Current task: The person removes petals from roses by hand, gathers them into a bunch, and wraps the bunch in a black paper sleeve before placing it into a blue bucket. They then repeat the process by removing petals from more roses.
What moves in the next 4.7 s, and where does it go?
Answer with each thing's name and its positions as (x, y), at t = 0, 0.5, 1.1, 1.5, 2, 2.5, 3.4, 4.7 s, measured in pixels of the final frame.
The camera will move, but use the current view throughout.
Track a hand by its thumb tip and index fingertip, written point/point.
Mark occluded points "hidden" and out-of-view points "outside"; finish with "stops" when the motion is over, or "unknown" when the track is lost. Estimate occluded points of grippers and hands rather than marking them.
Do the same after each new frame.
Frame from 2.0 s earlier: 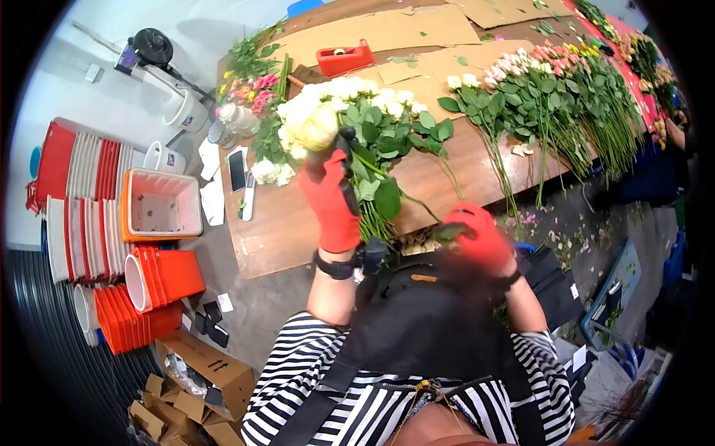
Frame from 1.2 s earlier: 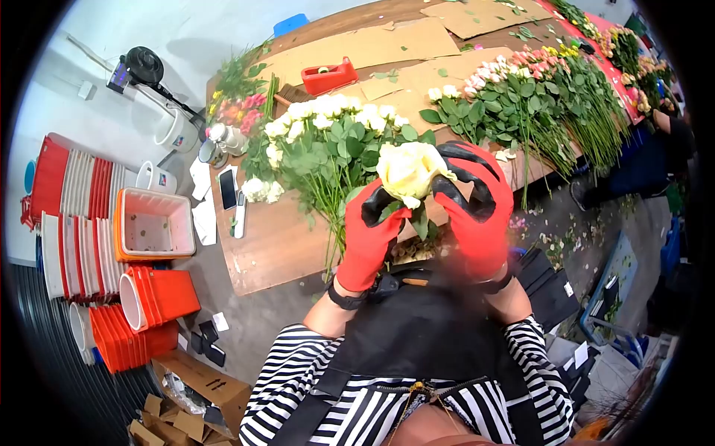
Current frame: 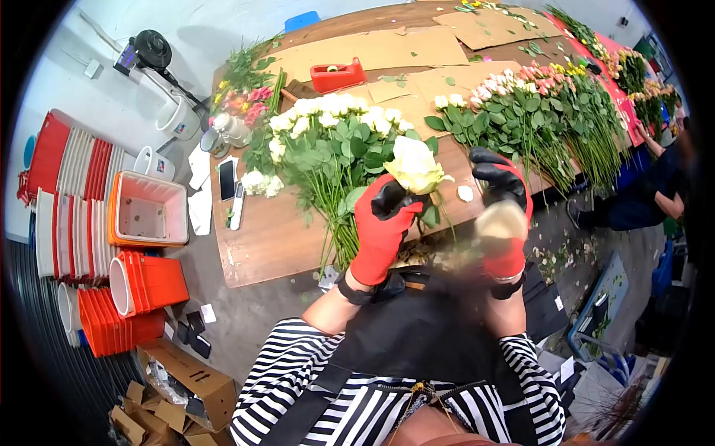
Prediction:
cream rose with leafy stem: (414, 167) (426, 170) (432, 183) (434, 183) (432, 179) (296, 128) (407, 125) hidden
left hand: (416, 201)/(406, 177) (425, 205)/(415, 182) (429, 205)/(410, 191) (435, 208)/(419, 191) (434, 211)/(414, 196) (319, 155)/(325, 142) (358, 211)/(340, 204) (368, 170)/(371, 155)
right hand: (482, 195)/(486, 163) (450, 211)/(463, 190) (458, 212)/(473, 177) (450, 238)/(464, 216) (453, 196)/(469, 171) (432, 246)/(436, 198) (451, 213)/(461, 197) (436, 213)/(436, 193)

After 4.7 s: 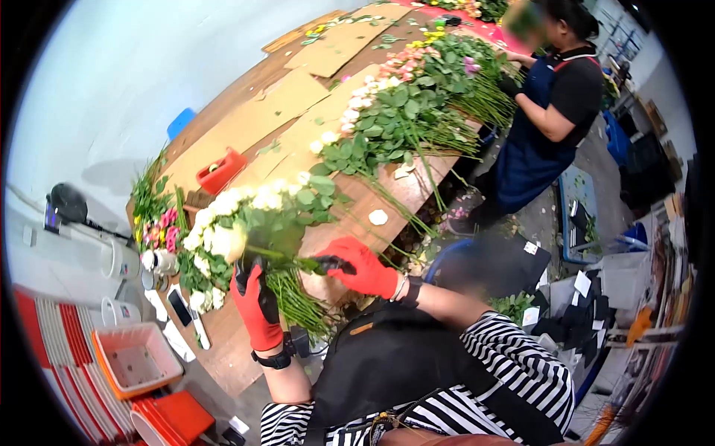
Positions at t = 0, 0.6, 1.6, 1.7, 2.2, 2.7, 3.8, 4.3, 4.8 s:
cream rose with leafy stem: (231, 244) (280, 260) (318, 255) (316, 256) (309, 253) (322, 248) (312, 258) (326, 254) (324, 252)
left hand: (255, 270)/(252, 255) (287, 283)/(273, 264) (320, 286)/(305, 273) (316, 290)/(303, 273) (314, 280)/(291, 268) (320, 280)/(299, 273) (317, 289)/(298, 281) (318, 293)/(303, 279) (320, 286)/(305, 279)
right hand: (332, 272)/(321, 257) (345, 258)/(338, 216) (331, 280)/(323, 257) (336, 271)/(330, 248) (362, 257)/(348, 240) (336, 272)/(326, 248) (329, 297)/(324, 280) (330, 315)/(326, 299) (323, 281)/(318, 259)

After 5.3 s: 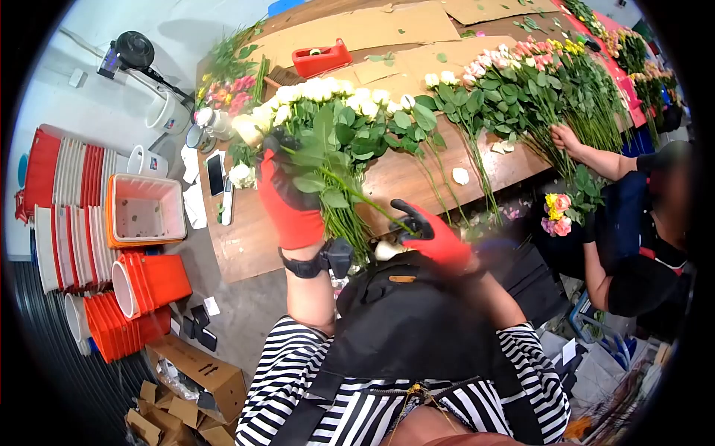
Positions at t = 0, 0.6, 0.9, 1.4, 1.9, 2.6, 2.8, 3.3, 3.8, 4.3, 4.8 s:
cream rose with leafy stem: (250, 130) (406, 102) (406, 102) hidden hidden hidden hidden hidden hidden hidden hidden
cream rose with leafy stem: hidden hidden (320, 93) (389, 29) (356, 129) (408, 185) (398, 182) (411, 186) (410, 182) stops
left hand: (271, 155)/(279, 133) (350, 199)/(330, 187) (349, 197)/(336, 189) (380, 202)/(369, 185) (361, 173)/(355, 157) (395, 217)/(386, 184) (393, 214)/(394, 186) (409, 214)/(389, 190) (410, 214)/(389, 190) (413, 212)/(400, 190) (410, 208)/(394, 190)
right hand: (407, 241)/(397, 207) (440, 190)/(450, 175) (432, 199)/(443, 182) (372, 171)/(377, 149) (417, 221)/(424, 214) (431, 206)/(440, 176) (455, 191)/(454, 165) (435, 207)/(439, 179) (489, 208)/(463, 187) (422, 220)/(429, 207) (451, 208)/(455, 184)

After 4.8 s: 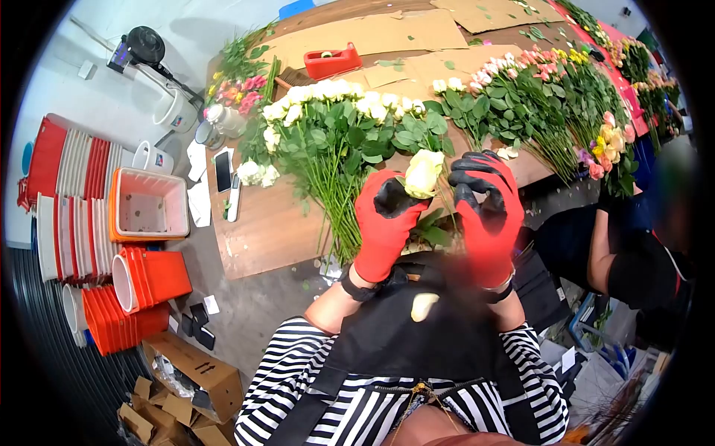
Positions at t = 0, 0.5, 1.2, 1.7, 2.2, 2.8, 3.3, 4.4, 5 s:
cream rose with leafy stem: (423, 174) (429, 177) (407, 161) (270, 131) (308, 133) (425, 85) (429, 110) (435, 114) (435, 114)
cream rose with leafy stem: hidden hidden hidden hidden hidden hidden hidden (331, 87) (441, 45)
small bunch of white roses: (425, 135) (425, 135) (425, 135) (425, 135) (430, 140) (582, 90) (569, 109) stops
left hand: (420, 201)/(405, 183) (424, 205)/(415, 181) (414, 194)/(405, 178) (292, 160)/(291, 143) (326, 174)/(313, 154) (404, 111)/(405, 111) (421, 126)/(420, 130) (327, 182)/(322, 180) (356, 202)/(350, 179)
right hand: (460, 198)/(464, 174) (442, 191)/(452, 160) (453, 184)/(461, 160) (421, 250)/(415, 212) (452, 227)/(467, 213) (566, 155)/(573, 154) (545, 159)/(556, 162) (428, 188)/(434, 171) (388, 154)/(389, 151)

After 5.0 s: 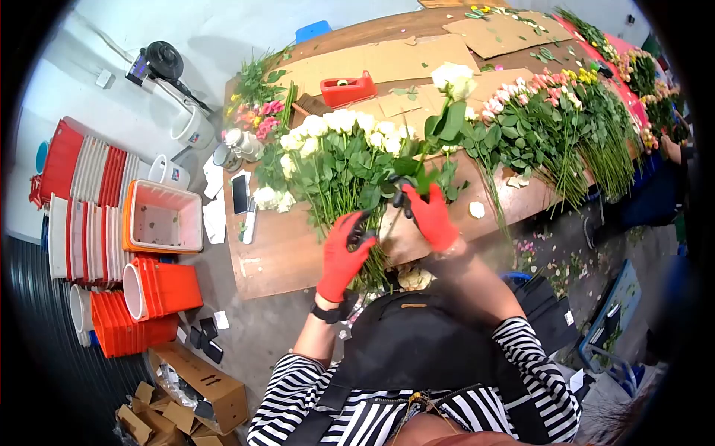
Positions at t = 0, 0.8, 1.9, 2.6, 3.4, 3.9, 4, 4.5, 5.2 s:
cream rose with leafy stem: (452, 81) (407, 200) (404, 210) (407, 217) (416, 212) (418, 208) (413, 205) (430, 212) (317, 135)
left hand: (369, 236)/(364, 215) (408, 234)/(396, 212) (410, 242)/(403, 222) (412, 244)/(394, 225) (414, 244)/(413, 226) (416, 239)/(419, 226) (413, 238)/(415, 223) (418, 244)/(415, 217) (350, 185)/(343, 166)
right hand: (401, 191)/(402, 187) (445, 239)/(457, 203) (451, 237)/(453, 211) (451, 234)/(462, 205) (450, 239)/(460, 206) (464, 223)/(461, 202) (491, 223)/(475, 201) (447, 226)/(453, 197) (443, 257)/(439, 232)

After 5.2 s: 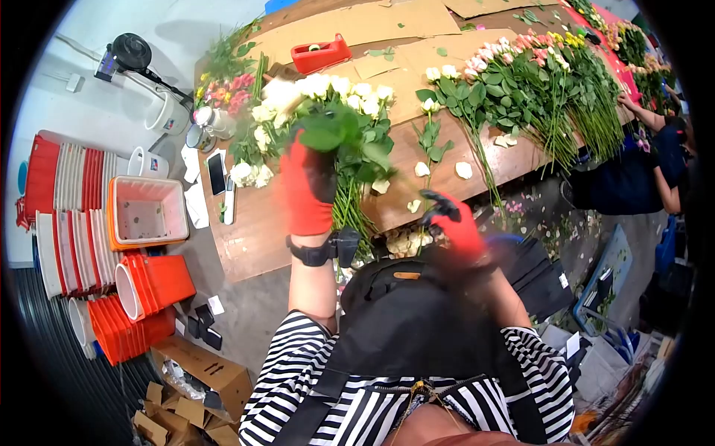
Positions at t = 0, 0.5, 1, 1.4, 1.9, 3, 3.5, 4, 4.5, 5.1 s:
cream rose with leafy stem: (281, 97) (396, 102) stops
cream rose with leafy stem: hidden (335, 86) (379, 67) (374, 103) (399, 162) (416, 166) (401, 165) (409, 163) (379, 151) (406, 167)
left hand: (324, 149)/(315, 129) (354, 197)/(342, 188) (359, 209)/(359, 195) (366, 171)/(349, 135) (392, 192)/(389, 169) (410, 203)/(405, 172) (407, 190)/(373, 164) (410, 196)/(393, 177) (380, 190)/(382, 174) (404, 207)/(393, 188)
right hand: (432, 222)/(426, 195) (435, 197)/(443, 184) (363, 163)/(364, 161) (382, 204)/(385, 179) (442, 195)/(458, 146) (459, 181)/(460, 154) (422, 210)/(442, 161) (432, 188)/(447, 161) (476, 182)/(462, 161) (432, 198)/(447, 171)

